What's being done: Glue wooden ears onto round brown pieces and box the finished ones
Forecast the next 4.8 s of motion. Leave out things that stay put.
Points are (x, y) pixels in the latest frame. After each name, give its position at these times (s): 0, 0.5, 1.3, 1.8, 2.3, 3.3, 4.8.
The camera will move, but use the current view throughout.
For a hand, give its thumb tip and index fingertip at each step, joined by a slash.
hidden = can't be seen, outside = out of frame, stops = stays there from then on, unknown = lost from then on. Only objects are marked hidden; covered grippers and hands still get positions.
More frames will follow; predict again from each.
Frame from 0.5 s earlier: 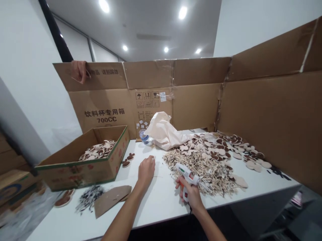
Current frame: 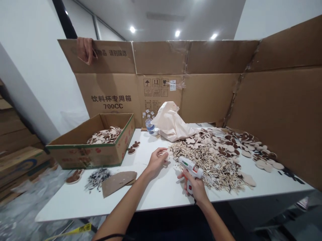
white hot glue gun: (191, 168) (191, 168) (191, 169) (191, 170) (191, 170) (191, 170) (208, 168)
brown bunny-shaped piece: (163, 153) (164, 154) (173, 156) (174, 157) (174, 157) (174, 157) (192, 163)
left hand: (170, 152)/(167, 150) (171, 155)/(164, 155) (175, 160)/(172, 155) (176, 161)/(173, 157) (176, 162)/(173, 157) (176, 160)/(172, 157) (182, 173)/(183, 171)
right hand: (184, 170)/(180, 178) (184, 169)/(181, 176) (183, 170)/(182, 179) (184, 172)/(182, 183) (184, 173)/(182, 184) (184, 172)/(183, 183) (194, 164)/(195, 168)

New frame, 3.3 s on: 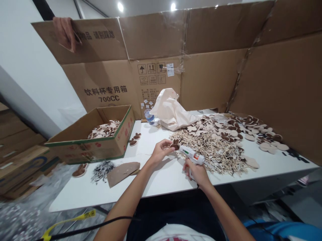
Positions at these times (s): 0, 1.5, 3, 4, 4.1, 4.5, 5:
white hot glue gun: (192, 157) (209, 154) (208, 154) (207, 154) (207, 154) (207, 154) (204, 153)
brown bunny-shaped piece: (175, 145) (193, 150) (191, 150) (191, 150) (191, 150) (191, 150) (188, 151)
left hand: (176, 149)/(173, 145) (183, 160)/(184, 158) (178, 148)/(175, 148) (179, 149)/(179, 146) (179, 148)/(179, 146) (179, 149)/(174, 149) (181, 153)/(180, 149)
right hand: (185, 159)/(185, 170) (195, 151)/(197, 155) (195, 152)/(196, 155) (195, 152)/(195, 155) stops

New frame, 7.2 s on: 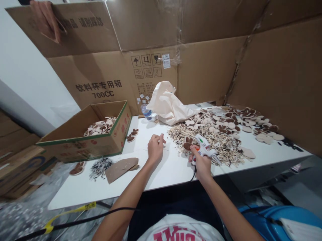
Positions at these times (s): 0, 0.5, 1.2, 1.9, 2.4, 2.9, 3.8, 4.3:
white hot glue gun: (204, 147) (203, 146) (204, 147) (204, 147) (203, 146) (203, 146) (196, 147) (194, 147)
brown bunny-shaped piece: (188, 145) (187, 144) (188, 144) (187, 145) (187, 145) (187, 145) (181, 147) (180, 148)
small beige string bow: hidden hidden hidden (170, 144) (174, 145) (175, 143) (182, 145) (180, 146)
left hand: (163, 136)/(166, 142) (164, 139)/(166, 139) (181, 156)/(178, 156) (174, 143)/(168, 144) (177, 144)/(174, 144) (177, 143)/(177, 142) (181, 146)/(178, 145) (180, 145)/(177, 145)
right hand: (192, 144)/(193, 148) (191, 144)/(193, 148) (192, 144)/(192, 148) (192, 144)/(193, 148) (191, 144)/(193, 148) (191, 144)/(193, 147) (185, 148)/(186, 149) (183, 149)/(185, 149)

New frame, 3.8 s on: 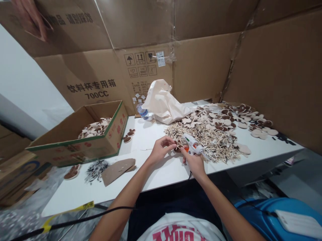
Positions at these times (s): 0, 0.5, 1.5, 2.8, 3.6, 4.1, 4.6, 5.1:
white hot glue gun: (192, 145) (191, 145) (191, 145) (192, 145) (195, 144) (198, 144) stops
left hand: (177, 145)/(174, 144) (177, 145)/(173, 144) (178, 146)/(176, 152) (178, 147)/(178, 152) (165, 135)/(166, 142) (173, 145)/(172, 145) (168, 137)/(172, 139) (167, 135)/(167, 137)

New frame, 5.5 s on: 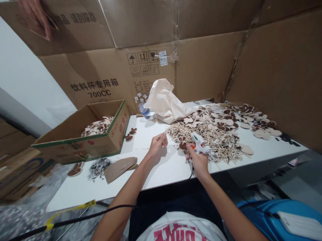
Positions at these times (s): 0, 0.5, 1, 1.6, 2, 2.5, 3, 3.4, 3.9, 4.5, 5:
white hot glue gun: (200, 143) (199, 144) (199, 144) (196, 143) (189, 146) (187, 146) (187, 146) (187, 146) (187, 147) (188, 147) (193, 145)
brown bunny-shaped piece: (183, 144) (183, 144) (183, 144) (172, 137) (166, 134) stops
small beige string bow: (183, 141) (183, 141) (183, 142) (172, 135) (166, 132) stops
left hand: (166, 132)/(164, 144) (173, 139)/(169, 137) (165, 132)/(164, 142) (175, 139)/(174, 140) (169, 135)/(166, 136) (171, 137)/(169, 137) (171, 137)/(169, 138) (172, 137)/(170, 138) (172, 137)/(169, 137) (171, 137)/(169, 137) (169, 135)/(166, 134)
right hand: (187, 144)/(188, 147) (187, 143)/(187, 146) (187, 144)/(187, 146) (185, 144)/(185, 147) (180, 147)/(180, 152) (180, 148)/(180, 157) (181, 149)/(180, 158) (181, 149)/(180, 159) (181, 150)/(181, 159) (182, 150)/(181, 158) (184, 146)/(181, 153)

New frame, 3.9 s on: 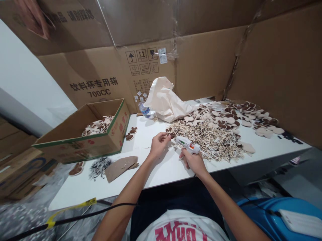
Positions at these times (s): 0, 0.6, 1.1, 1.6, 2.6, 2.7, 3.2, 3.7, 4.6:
white hot glue gun: (188, 145) (188, 145) (193, 144) (200, 142) (204, 143) stops
brown bunny-shaped piece: (170, 134) (170, 133) (169, 132) (182, 146) (185, 145) stops
small beige string bow: (170, 133) (169, 132) (168, 131) (184, 144) (188, 145) stops
left hand: (172, 136)/(170, 136) (172, 136)/(169, 136) (170, 134)/(166, 133) (180, 146)/(181, 144) (175, 146)/(176, 148) (177, 147)/(178, 145) (176, 145)/(178, 146) (178, 141)/(172, 143) (180, 147)/(179, 143)
right hand: (182, 149)/(181, 157) (182, 149)/(181, 157) (184, 145)/(181, 151) (190, 141)/(189, 147) (193, 140)/(193, 147) (192, 140)/(193, 147) (193, 140)/(193, 147) (192, 140)/(193, 147) (192, 141)/(191, 147)

